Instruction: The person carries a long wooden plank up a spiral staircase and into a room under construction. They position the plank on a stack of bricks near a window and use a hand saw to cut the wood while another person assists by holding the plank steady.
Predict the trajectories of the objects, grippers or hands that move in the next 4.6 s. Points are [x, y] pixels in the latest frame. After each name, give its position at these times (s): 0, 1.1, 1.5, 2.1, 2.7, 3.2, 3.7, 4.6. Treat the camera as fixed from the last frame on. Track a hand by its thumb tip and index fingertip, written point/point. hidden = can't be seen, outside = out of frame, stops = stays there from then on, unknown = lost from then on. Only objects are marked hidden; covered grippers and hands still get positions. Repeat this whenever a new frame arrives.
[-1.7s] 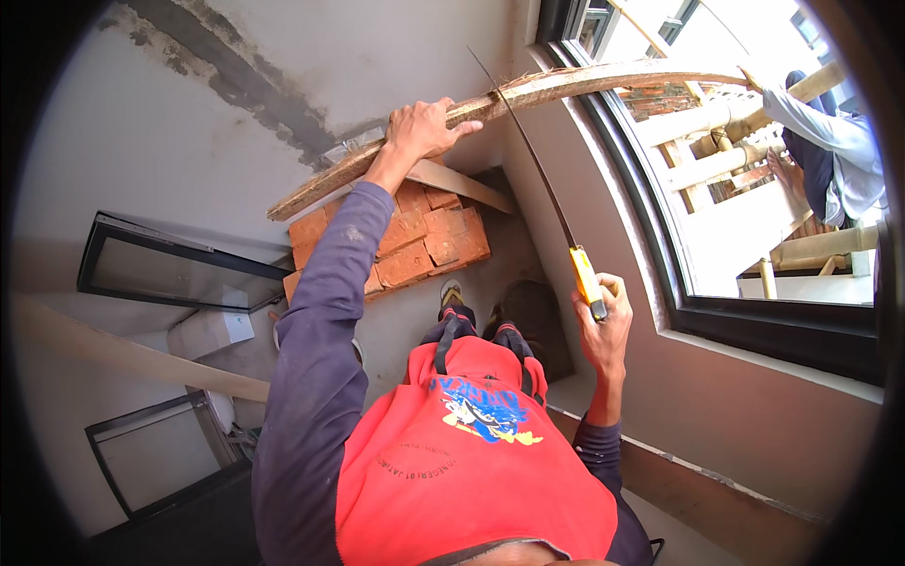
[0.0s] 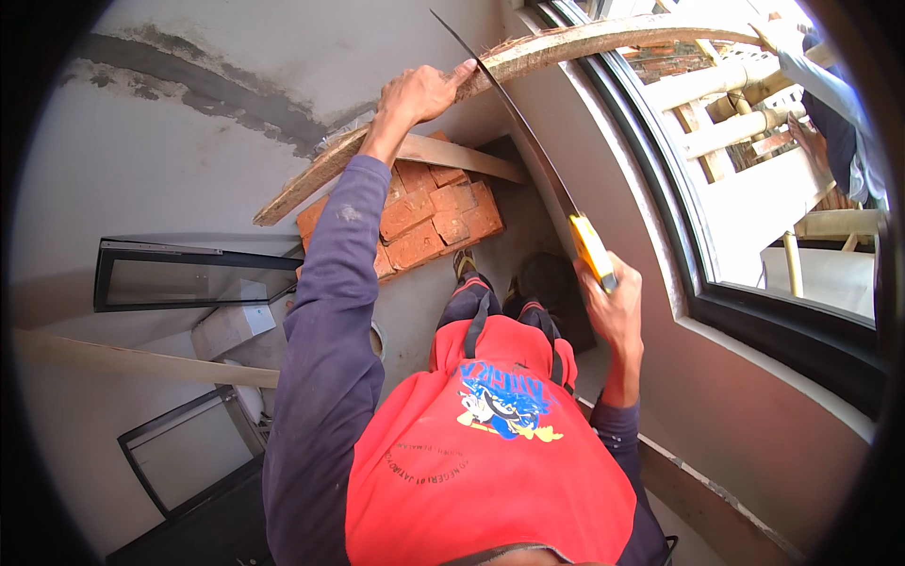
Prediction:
hand saw with yellow handle: [563, 192] [542, 180] [563, 214] [554, 194] [574, 220] [586, 231] [572, 221] [574, 238]
long rough wooden plank: [502, 62] [501, 64] [500, 65] [504, 59] [507, 65] [521, 73] [517, 76] [505, 77]
left hand: [475, 66]/[437, 101] [480, 75]/[439, 91] [478, 69]/[439, 98] [479, 87]/[442, 88] [451, 108]/[442, 84] [454, 120]/[446, 103] stops
right hand: [582, 271]/[588, 271] [555, 263]/[567, 221] [575, 292]/[589, 249] [571, 281]/[581, 236] [595, 299]/[599, 252] [597, 317]/[602, 269] stops

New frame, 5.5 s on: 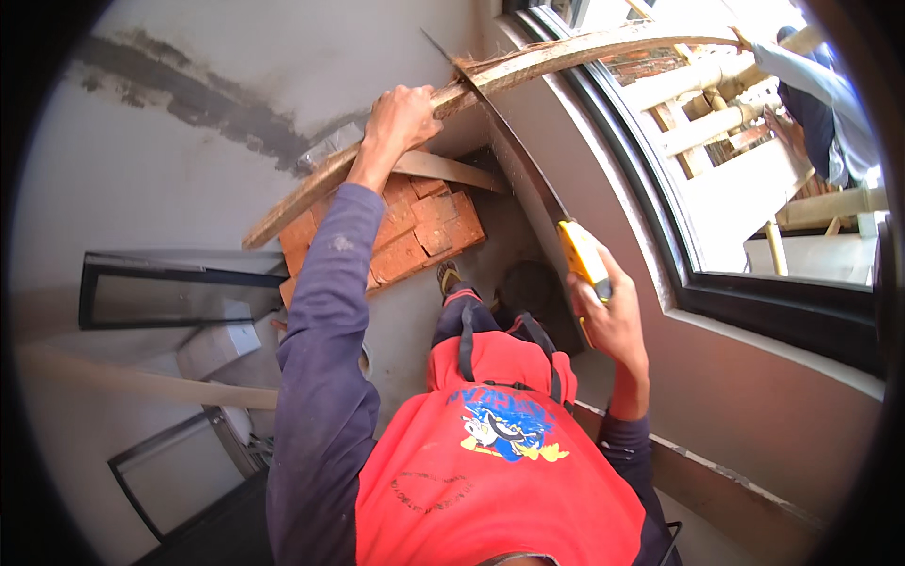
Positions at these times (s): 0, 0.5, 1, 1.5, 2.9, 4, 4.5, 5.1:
hand saw with yellow handle: [549, 200] [562, 255] [545, 221] [541, 206] [567, 247] [525, 157] [555, 227] [516, 170]
right hand: [579, 299]/[578, 251] [584, 335]/[591, 286] [573, 310]/[574, 266] [568, 301]/[571, 256] [580, 329]/[586, 269] [568, 255]/[575, 192] [574, 298]/[585, 237] [548, 247]/[555, 199]

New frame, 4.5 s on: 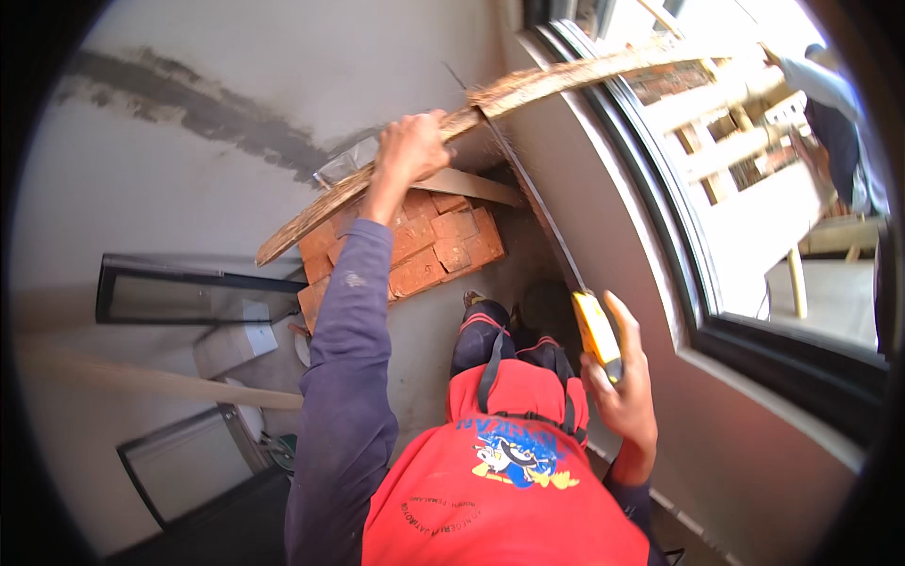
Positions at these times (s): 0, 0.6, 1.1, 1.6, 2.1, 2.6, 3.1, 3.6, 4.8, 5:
hand saw with yellow handle: [568, 266] [532, 204] [552, 236] [556, 270] [537, 199] [545, 229] [562, 262] [536, 196] [561, 238] [563, 235]
long rough wooden plank: [503, 98] [503, 97] [511, 96] [497, 96] [503, 87] [505, 87] [499, 96] [511, 91] [531, 132] [535, 128]
left hand: [452, 152]/[442, 113] [453, 148]/[442, 113] [452, 145]/[441, 114] [439, 140]/[436, 111] [439, 137]/[440, 112] [448, 134]/[442, 109] [439, 137]/[442, 108] [447, 142]/[449, 111] [459, 178]/[462, 145] [478, 190]/[464, 147]
right hand: [582, 340]/[599, 279] [560, 286]/[571, 236] [574, 332]/[579, 280] [577, 338]/[582, 281] [568, 299]/[566, 248] [572, 323]/[573, 271] [571, 333]/[573, 283] [555, 287]/[558, 246] [579, 325]/[586, 273] [578, 324]/[586, 273]

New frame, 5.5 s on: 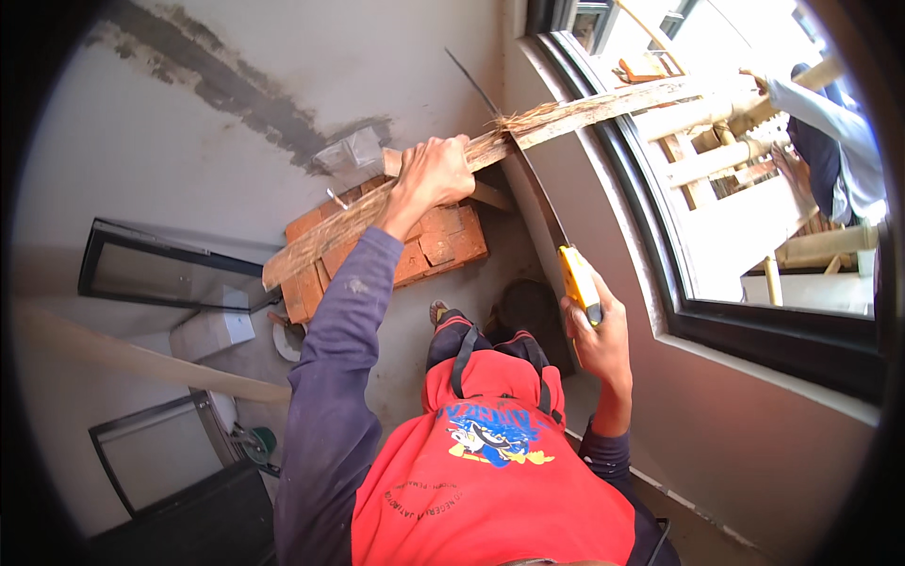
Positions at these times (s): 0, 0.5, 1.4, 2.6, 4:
hand saw with yellow handle: [556, 228] [547, 210] [532, 208] [529, 181] [558, 256]
long rough wooden plank: [529, 130] [517, 113] [505, 114] [502, 118] [495, 101]
left hand: [452, 170]/[461, 140] [441, 154]/[449, 123] [433, 161]/[434, 129] [448, 162]/[421, 129] [434, 144]/[410, 113]
right hand: [569, 302]/[571, 256] [558, 281]/[561, 239] [541, 279]/[552, 237] [548, 260]/[551, 212] [570, 334]/[577, 285]

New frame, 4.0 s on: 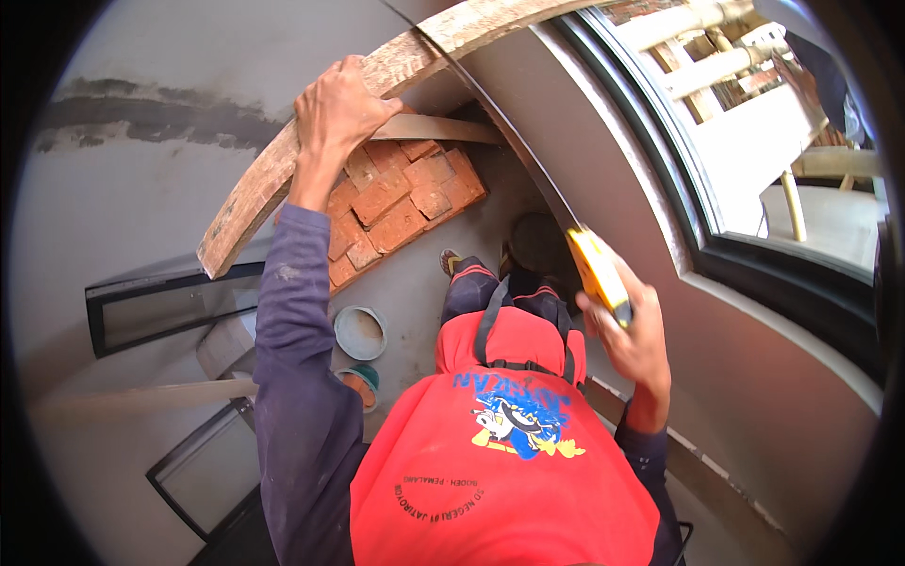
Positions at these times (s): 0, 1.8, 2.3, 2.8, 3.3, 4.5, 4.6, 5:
hand saw with yellow handle: [559, 205] [543, 181] [493, 118] [537, 179] [504, 147] [525, 190] [520, 159] [506, 149]
long rough wooden plank: [452, 34] [444, 26] [443, 18] [450, 22] [438, 26] [437, 27] [449, 21] [446, 21]
left hand: [391, 97]/[357, 71] [386, 84]/[350, 46] [386, 86]/[353, 51] [394, 83]/[358, 52] [385, 91]/[352, 68] [384, 100]/[355, 62] [391, 85]/[361, 43] [393, 82]/[359, 40]
right hand: [583, 297]/[586, 237] [574, 248]/[562, 205] [535, 186]/[524, 146] [576, 244]/[563, 208] [552, 221]/[540, 187] [561, 253]/[550, 211] [555, 222]/[545, 183] [539, 219]/[533, 183]

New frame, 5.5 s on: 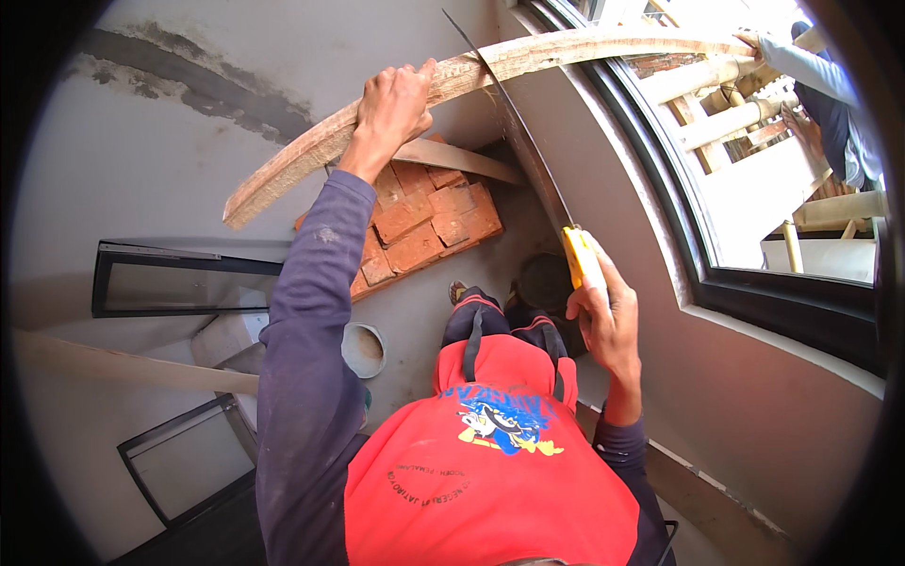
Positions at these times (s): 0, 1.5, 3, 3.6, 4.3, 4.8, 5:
hand saw with yellow handle: [557, 205] [553, 208] [548, 204] [559, 244] [565, 229] [531, 158] [542, 193]
left hand: [405, 102]/[429, 63] [421, 97]/[412, 71] [439, 97]/[425, 70] [436, 94]/[423, 69] [443, 102]/[429, 79] stops
right hand: [586, 279]/[583, 242] [584, 284]/[578, 244] [568, 283]/[568, 242] [583, 316]/[580, 275] [582, 287]/[579, 247] [550, 223]/[551, 189] [570, 266]/[568, 228]

